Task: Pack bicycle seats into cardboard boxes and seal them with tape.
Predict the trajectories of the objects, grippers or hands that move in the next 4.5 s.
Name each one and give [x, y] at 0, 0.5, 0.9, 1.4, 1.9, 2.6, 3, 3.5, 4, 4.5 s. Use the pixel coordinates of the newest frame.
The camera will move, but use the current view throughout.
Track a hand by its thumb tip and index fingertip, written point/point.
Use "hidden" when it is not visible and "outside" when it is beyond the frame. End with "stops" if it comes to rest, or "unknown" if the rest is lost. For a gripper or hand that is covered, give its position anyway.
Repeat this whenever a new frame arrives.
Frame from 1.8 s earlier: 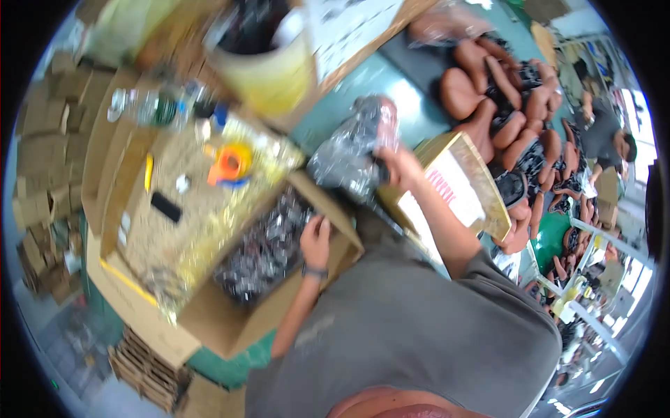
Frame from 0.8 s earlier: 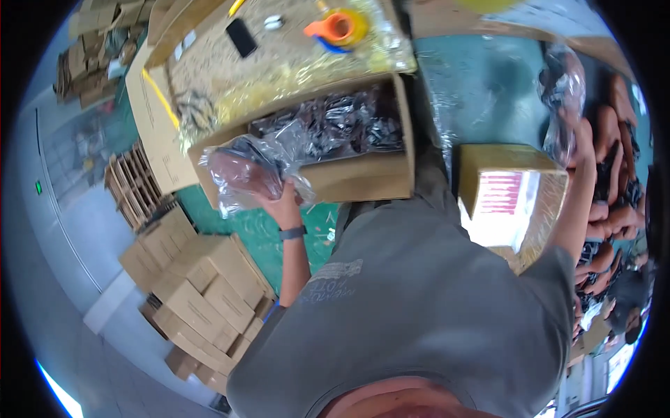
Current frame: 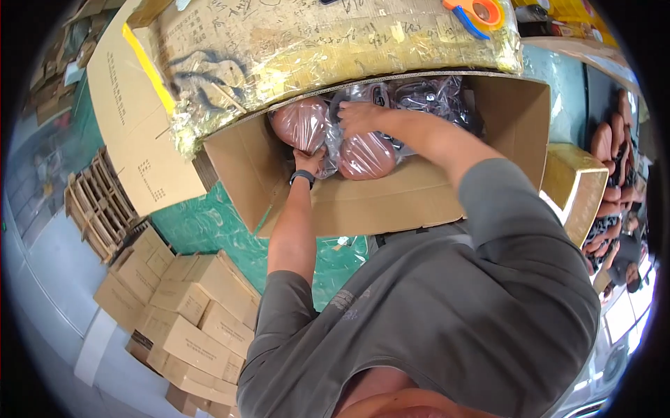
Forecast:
brown bicycle seat in plastic bag: [364, 144] [402, 202] hidden hidden hidden hidden hidden hidden hidden hidden
brown bicycle seat: hidden hidden hidden hidden [539, 327] [539, 327] [542, 327] [571, 305] stops
brown bicycle seat: hidden hidden hidden hidden [515, 328] [515, 328] [515, 328] [515, 328] [514, 323] [534, 319]
brown bicycle seat: hidden hidden hidden hidden [516, 319] [516, 319] [516, 319] [516, 319] [516, 319] [541, 314]
left hand: [326, 149]/[303, 142] [382, 95]/[352, 86] [428, 126]/[426, 95] [508, 286]/[525, 284] [571, 264]/[584, 264] [581, 237]/[594, 229] [581, 231]/[595, 226] stops
right hand: [358, 131]/[358, 132] [388, 177]/[382, 151] [499, 278]/[514, 270] [479, 311]/[490, 300] [538, 313]/[545, 309] [537, 315]/[528, 309] [535, 311]/[532, 311] [535, 312]/[534, 312] [512, 322]/[517, 325] [536, 320]/[541, 321]

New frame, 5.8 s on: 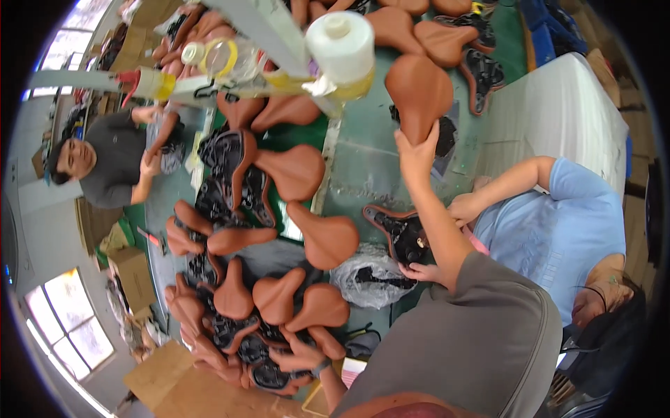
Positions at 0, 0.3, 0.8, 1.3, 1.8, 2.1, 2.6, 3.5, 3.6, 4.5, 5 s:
brown bicycle seat: [419, 94] [319, 201] [261, 223] [226, 215] [251, 207] [251, 207] [251, 207] [251, 207] [251, 207] [251, 207] hidden
brown bicycle seat: [482, 75] [482, 75] [475, 74] [477, 81] [318, 164] [224, 192] [194, 189] [192, 213] [192, 213] hidden hidden
brown bicycle seat: [394, 28] [394, 28] [394, 28] [394, 28] [394, 28] [394, 28] [390, 31] [414, 115] [397, 136] [275, 282] [321, 380]
left hand: [295, 337]/[279, 341] [330, 256]/[298, 247] [324, 240]/[308, 233] [206, 230]/[200, 230] [254, 211]/[242, 207] [255, 206]/[246, 204] [199, 205]/[190, 205] [320, 278]/[294, 271] [330, 287]/[304, 280] [400, 375]/[385, 373] [353, 404]/[350, 399]
right hand: [394, 134]/[435, 121] [333, 241]/[350, 205] [469, 93]/[498, 101] [466, 93]/[468, 101] [335, 229]/[351, 186] [392, 102]/[396, 94] [401, 53]/[413, 32] [430, 109]/[428, 109] [410, 127]/[407, 124] [301, 282]/[288, 264] [348, 401]/[344, 390]

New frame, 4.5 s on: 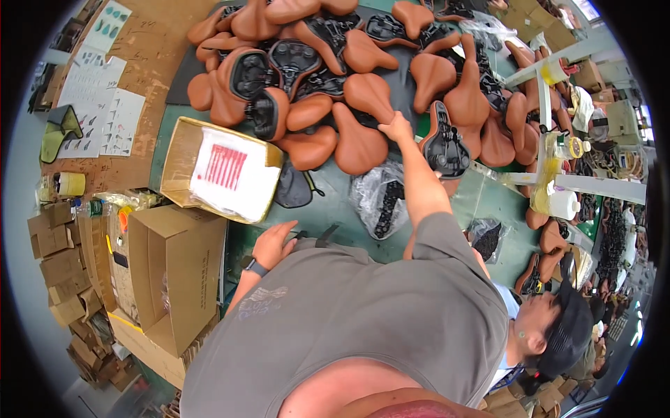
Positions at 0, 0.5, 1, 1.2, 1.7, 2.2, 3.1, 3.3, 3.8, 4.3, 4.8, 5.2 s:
brown bicycle seat: [368, 96] [333, 143] [255, 181] [254, 214] [288, 223] [240, 160] [274, 152] [247, 176] [193, 113] [179, 76] stops
brown bicycle seat: [309, 146] [309, 146] [309, 146] [309, 146] [309, 146] [309, 146] [309, 146] [309, 146] [309, 146] [303, 172] [314, 199] [295, 203]
clear plastic bag: hidden hidden hidden hidden [263, 166] [232, 172] [228, 175] [214, 172] [177, 120] [179, 76] stops
left hand: [295, 241]/[297, 222] [244, 187]/[248, 181] [213, 129]/[223, 123] [268, 165]/[267, 166] [253, 172]/[258, 174] [206, 185]/[211, 186] [151, 171]/[154, 170] [164, 161]/[167, 164] [109, 131]/[111, 127] [258, 182]/[256, 178] [257, 179]/[262, 181] [236, 181]/[239, 178]
right hand: [382, 125]/[398, 115] [287, 182]/[299, 174] [224, 213]/[204, 204] [202, 258]/[215, 227] [240, 248]/[259, 240] [198, 193]/[207, 182] [203, 190]/[210, 182] [209, 218]/[212, 183] [293, 155]/[319, 157] [296, 191]/[325, 185] [291, 226]/[329, 218] [285, 238]/[294, 224]

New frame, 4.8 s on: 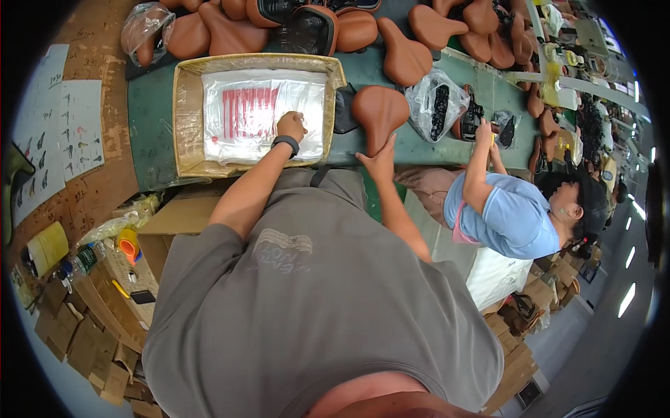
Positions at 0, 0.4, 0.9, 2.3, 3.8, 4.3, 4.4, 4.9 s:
brown bicycle seat: [403, 54] [403, 54] [403, 54] hidden [359, 146] [382, 132] [376, 123] [281, 97]
brown bicycle seat: [379, 115] [393, 116] [330, 101] [349, 83] [136, 147] stops
clear plastic bag: [262, 115] [255, 117] [255, 114] [257, 112] [136, 147] stops
clear plastic bag: hidden hidden hidden hidden [242, 122] [249, 123] [251, 120] [235, 135]
left hand: [294, 114]/[300, 116] [282, 120]/[282, 117] [250, 129]/[246, 129] [187, 147]/[198, 147] [303, 116]/[297, 117] [286, 115]/[285, 122] [281, 117]/[279, 121] [270, 139]/[275, 138]
right hand: [357, 152]/[396, 132] [387, 160]/[380, 144] [325, 161]/[316, 141] [325, 175]/[312, 147] [367, 172]/[390, 157] [380, 158]/[381, 151] [378, 155]/[378, 146] [306, 142]/[299, 125]

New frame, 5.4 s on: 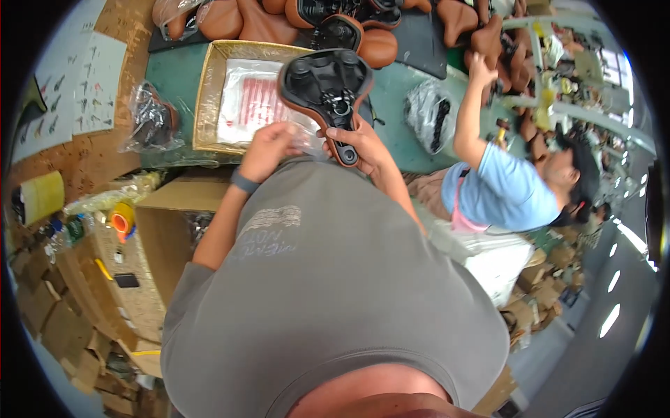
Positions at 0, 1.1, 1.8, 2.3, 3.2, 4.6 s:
brown bicycle seat: [327, 92] [322, 106] [158, 125] stops
brown bicycle seat: [378, 47] [378, 47] [380, 55] [401, 120] [391, 115] [287, 113]
clear plastic bag: [298, 136] [293, 98] [158, 125] stops
left hand: [292, 130]/[298, 133] [283, 94]/[291, 95] [244, 74]/[233, 66] [324, 119]/[318, 116] [315, 118]/[310, 114] [318, 142]/[316, 138]
right hand: [330, 134]/[328, 120] [337, 146]/[350, 97] [379, 50]/[383, 62] [413, 136]/[431, 117] [389, 136]/[395, 134] [382, 162]/[367, 140]

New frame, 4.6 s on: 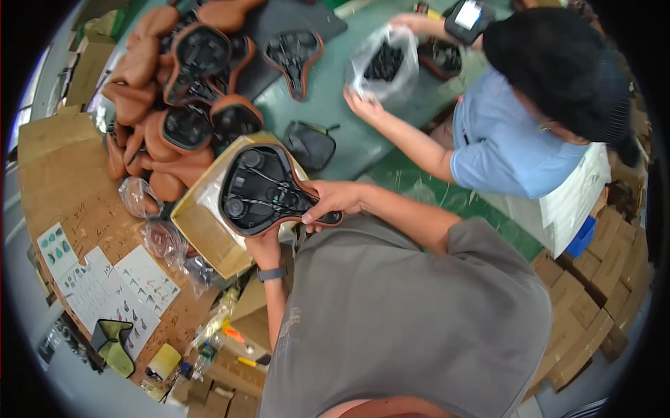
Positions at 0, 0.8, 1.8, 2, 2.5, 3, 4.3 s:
brown bicycle seat: [264, 190] [293, 199] [181, 226] stops
brown bicycle seat: [293, 56] hidden [282, 47] [253, 89] [286, 198] [303, 199] [242, 234]
left hand: [276, 220]/[274, 217] [234, 222]/[238, 216] [244, 179]/[236, 169] [324, 170]/[316, 139] [242, 154]/[243, 156] [291, 171]/[286, 173] [220, 256]/[224, 251]
right hand: [305, 221]/[290, 203] [325, 211]/[303, 184] [291, 67]/[306, 63] [317, 73]/[288, 97] [378, 166]/[326, 211] [354, 175]/[357, 179] [293, 223]/[249, 195]

